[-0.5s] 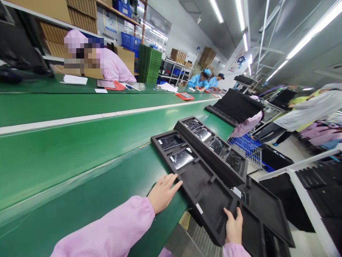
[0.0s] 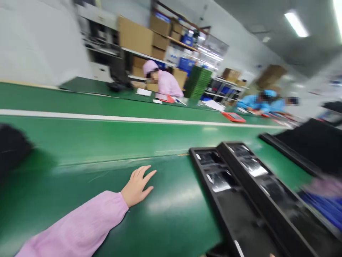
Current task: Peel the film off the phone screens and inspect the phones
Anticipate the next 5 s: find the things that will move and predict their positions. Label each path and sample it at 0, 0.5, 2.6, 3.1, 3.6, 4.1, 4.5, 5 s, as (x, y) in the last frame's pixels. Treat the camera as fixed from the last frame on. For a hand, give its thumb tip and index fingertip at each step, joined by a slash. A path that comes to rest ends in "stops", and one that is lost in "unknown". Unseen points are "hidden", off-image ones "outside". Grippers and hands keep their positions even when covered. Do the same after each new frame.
clear screen film with red tab: hidden (49, 227) (49, 227) (49, 227) (49, 227) (50, 230) (67, 223) (73, 224)
left hand: (150, 184)/(155, 172) outside (46, 171)/(57, 175) (47, 175)/(48, 185) (46, 176)/(44, 185) (44, 177)/(41, 186) stops

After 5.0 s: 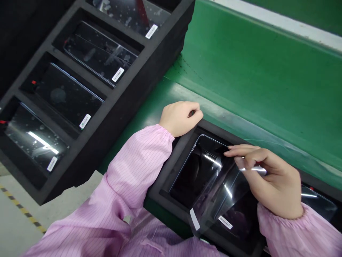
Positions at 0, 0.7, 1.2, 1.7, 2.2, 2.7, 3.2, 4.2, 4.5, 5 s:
clear screen film with red tab: (216, 194) (184, 191) (172, 191) (197, 176) stops
clear screen film with red tab: (239, 207) (239, 207) (239, 207) (239, 207) (239, 207) (239, 207) (239, 204) (240, 205) (233, 203) (239, 203)
right hand: (238, 160)/(246, 171) (184, 225)/(167, 221) (178, 225)/(167, 213) (231, 196)/(224, 174) (277, 192)/(272, 162) (276, 189)/(273, 179) (266, 182)/(262, 181) (286, 200)/(294, 191) (271, 205)/(260, 194) (298, 232)/(278, 190)

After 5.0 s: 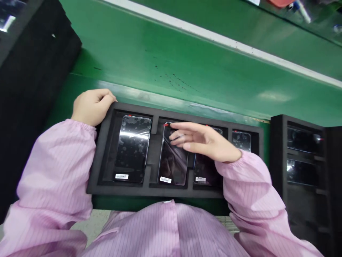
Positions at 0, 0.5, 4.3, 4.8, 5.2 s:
blue-edged smartphone: (242, 146) (242, 146) (242, 146) (242, 146) (254, 169)
clear screen film with red tab: (242, 146) (242, 146) (249, 170) (244, 170) (246, 166)
right hand: (184, 146)/(172, 127) (213, 139)/(210, 130) (246, 148)/(245, 137) (241, 146)/(235, 128) (238, 150)/(246, 138)

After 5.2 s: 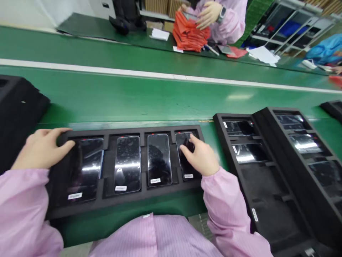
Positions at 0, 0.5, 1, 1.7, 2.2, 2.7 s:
blue-edged smartphone: (87, 169) (75, 169) (59, 172) (10, 179) stops
blue-edged smartphone: (128, 164) (128, 164) (128, 164) (128, 163) (100, 166) (122, 165)
blue-edged smartphone: (159, 160) (159, 160) (159, 160) (159, 156) (170, 151) (154, 161)
blue-edged smartphone: (188, 156) (194, 152) (190, 157) (178, 160) stops
clear screen film with red tab: (87, 169) (78, 169) hidden hidden hidden hidden
right hand: (183, 146)/(188, 135) (194, 146)/(197, 134) (196, 143)/(199, 133) (155, 155)/(168, 138) (174, 153)/(178, 138) (163, 154)/(166, 142)

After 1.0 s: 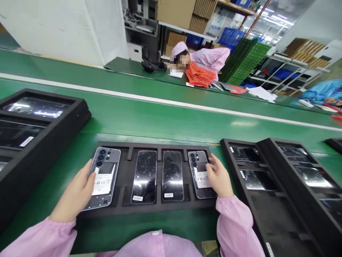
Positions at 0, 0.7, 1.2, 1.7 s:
blue-edged smartphone: (110, 170) (103, 167) stops
blue-edged smartphone: (145, 176) (146, 174) (126, 173) (142, 175)
blue-edged smartphone: (173, 176) (173, 170) (185, 167) (170, 174)
right hand: (205, 163)/(207, 154) (168, 169)/(180, 156) (186, 169)/(190, 156) (178, 169)/(179, 159)

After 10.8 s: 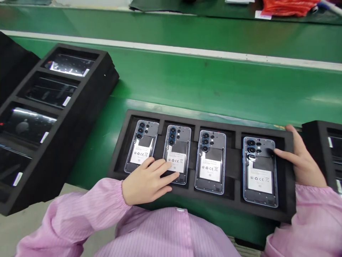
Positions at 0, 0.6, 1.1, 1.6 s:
left hand: (171, 186)/(177, 175) (172, 194)/(179, 178) (135, 110)/(124, 105) (116, 111)/(120, 108)

